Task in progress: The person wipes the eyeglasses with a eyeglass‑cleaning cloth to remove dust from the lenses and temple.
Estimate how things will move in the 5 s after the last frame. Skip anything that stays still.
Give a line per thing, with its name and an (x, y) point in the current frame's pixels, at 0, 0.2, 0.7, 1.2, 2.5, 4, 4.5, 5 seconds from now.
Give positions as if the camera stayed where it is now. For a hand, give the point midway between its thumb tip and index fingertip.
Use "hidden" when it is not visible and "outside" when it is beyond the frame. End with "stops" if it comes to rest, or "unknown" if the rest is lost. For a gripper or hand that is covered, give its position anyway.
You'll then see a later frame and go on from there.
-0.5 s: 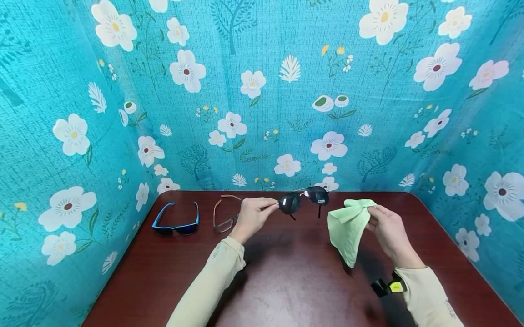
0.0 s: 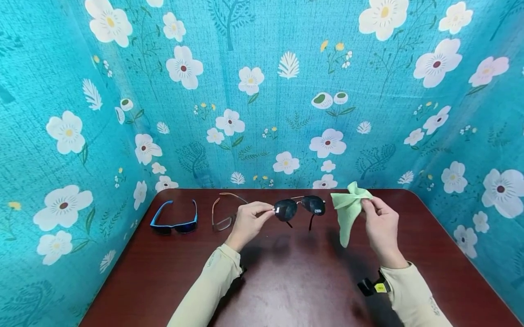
black aviator sunglasses: (300, 205) (298, 198) (311, 197) (310, 199) (313, 203) (299, 203) (301, 206) (304, 211)
light green cleaning cloth: (347, 209) (334, 221) (313, 229) (315, 218) (306, 223) (326, 225) (330, 226) (334, 220)
left hand: (279, 210) (280, 207) (291, 211) (297, 214) (294, 214) (281, 213) (282, 216) (283, 219)
right hand: (365, 197) (353, 201) (331, 204) (329, 201) (306, 220) (335, 200) (340, 200) (342, 199)

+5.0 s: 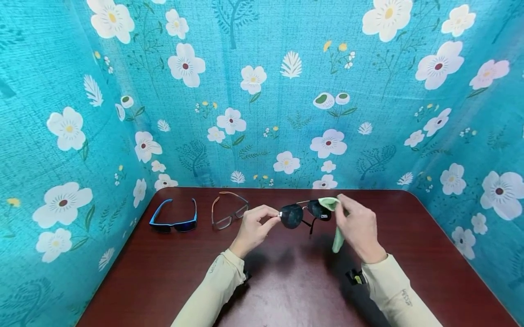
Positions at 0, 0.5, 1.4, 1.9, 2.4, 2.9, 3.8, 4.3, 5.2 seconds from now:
black aviator sunglasses: (305, 211) (305, 207) (305, 205) (307, 208) (307, 207) (300, 201) (311, 203) (314, 203) (316, 203)
light green cleaning cloth: (336, 221) (321, 211) (322, 212) (321, 225) (322, 226) (321, 231) (304, 240) (302, 235) (299, 233)
right hand: (344, 199) (321, 213) (324, 211) (323, 207) (323, 213) (327, 214) (313, 215) (314, 212) (318, 206)

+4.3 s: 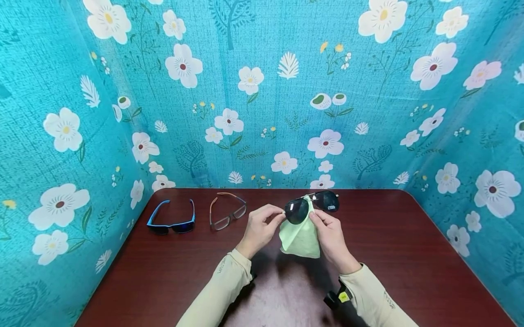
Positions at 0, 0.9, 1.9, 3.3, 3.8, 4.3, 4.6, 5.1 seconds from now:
black aviator sunglasses: (311, 203) (314, 202) (311, 203) (311, 204) (315, 212) (309, 204) (299, 200) (299, 206)
light green cleaning cloth: (300, 234) (297, 233) (300, 236) (296, 238) (294, 238) (294, 238) (300, 237) (312, 234)
left hand: (290, 215) (293, 217) (291, 214) (290, 213) (292, 218) (287, 209) (279, 205) (278, 209)
right hand: (311, 212) (316, 205) (317, 211) (312, 216) (313, 212) (313, 216) (318, 217) (331, 212)

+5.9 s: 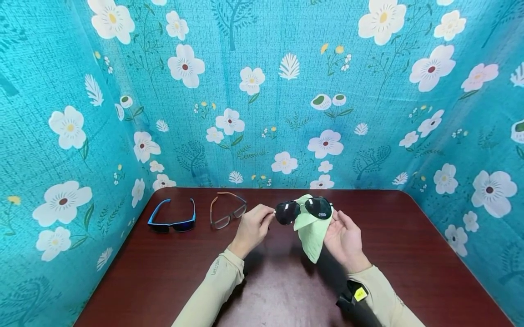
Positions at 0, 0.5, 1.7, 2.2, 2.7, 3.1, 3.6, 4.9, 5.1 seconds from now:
black aviator sunglasses: (303, 208) (300, 209) (297, 214) (300, 214) (293, 208) (293, 213) (295, 212) (297, 215) (294, 217)
light green cleaning cloth: (313, 230) (314, 234) (315, 239) (314, 237) (330, 233) (339, 224) (326, 233) (330, 240) (330, 239)
right hand: (335, 207) (332, 212) (331, 219) (333, 213) (350, 213) (354, 208) (337, 217) (336, 220) (333, 222)

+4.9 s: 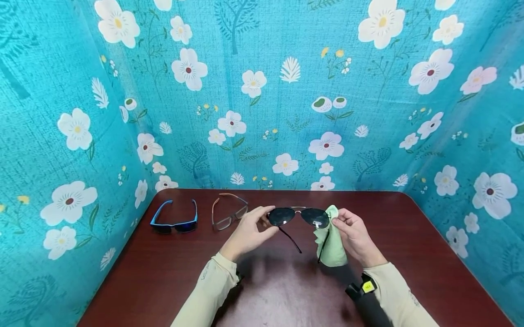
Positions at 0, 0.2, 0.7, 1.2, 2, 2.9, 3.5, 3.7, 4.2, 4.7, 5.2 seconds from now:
black aviator sunglasses: (298, 215) (295, 218) (293, 223) (293, 218) (291, 221) (285, 209) (280, 204) (275, 201) (269, 199) (273, 204) (270, 198)
light green cleaning cloth: (331, 240) (331, 239) (333, 241) (336, 239) (331, 235) (334, 239) (331, 238) (332, 239) (320, 249) (298, 238) (295, 234)
left hand: (281, 218) (284, 222) (290, 229) (289, 223) (290, 226) (284, 215) (279, 209) (275, 204) (272, 200) (285, 206) (283, 204)
right hand: (336, 220) (334, 223) (332, 222) (336, 222) (331, 220) (334, 220) (334, 218) (334, 218) (321, 228) (305, 220) (306, 219)

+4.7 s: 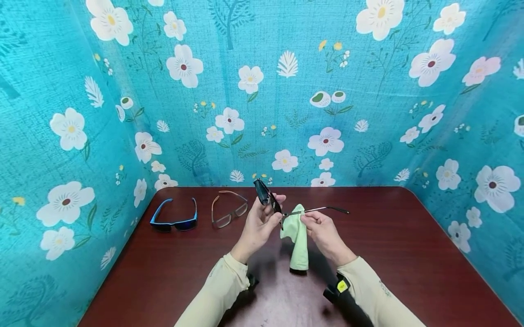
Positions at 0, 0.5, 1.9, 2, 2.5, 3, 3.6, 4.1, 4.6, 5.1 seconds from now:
black aviator sunglasses: (271, 202) (268, 195) (281, 203) (281, 204) (280, 201) (280, 204) (277, 206) (278, 204) (277, 206) (276, 210)
light green cleaning cloth: (297, 235) (294, 232) (300, 238) (301, 238) (297, 245) (304, 239) (313, 233) (306, 237) (303, 240) (313, 234)
left hand: (283, 204) (281, 202) (288, 211) (289, 211) (288, 210) (289, 213) (285, 215) (286, 213) (286, 216) (282, 218)
right hand: (304, 217) (305, 216) (304, 217) (306, 215) (303, 222) (315, 215) (324, 208) (316, 213) (312, 214) (323, 211)

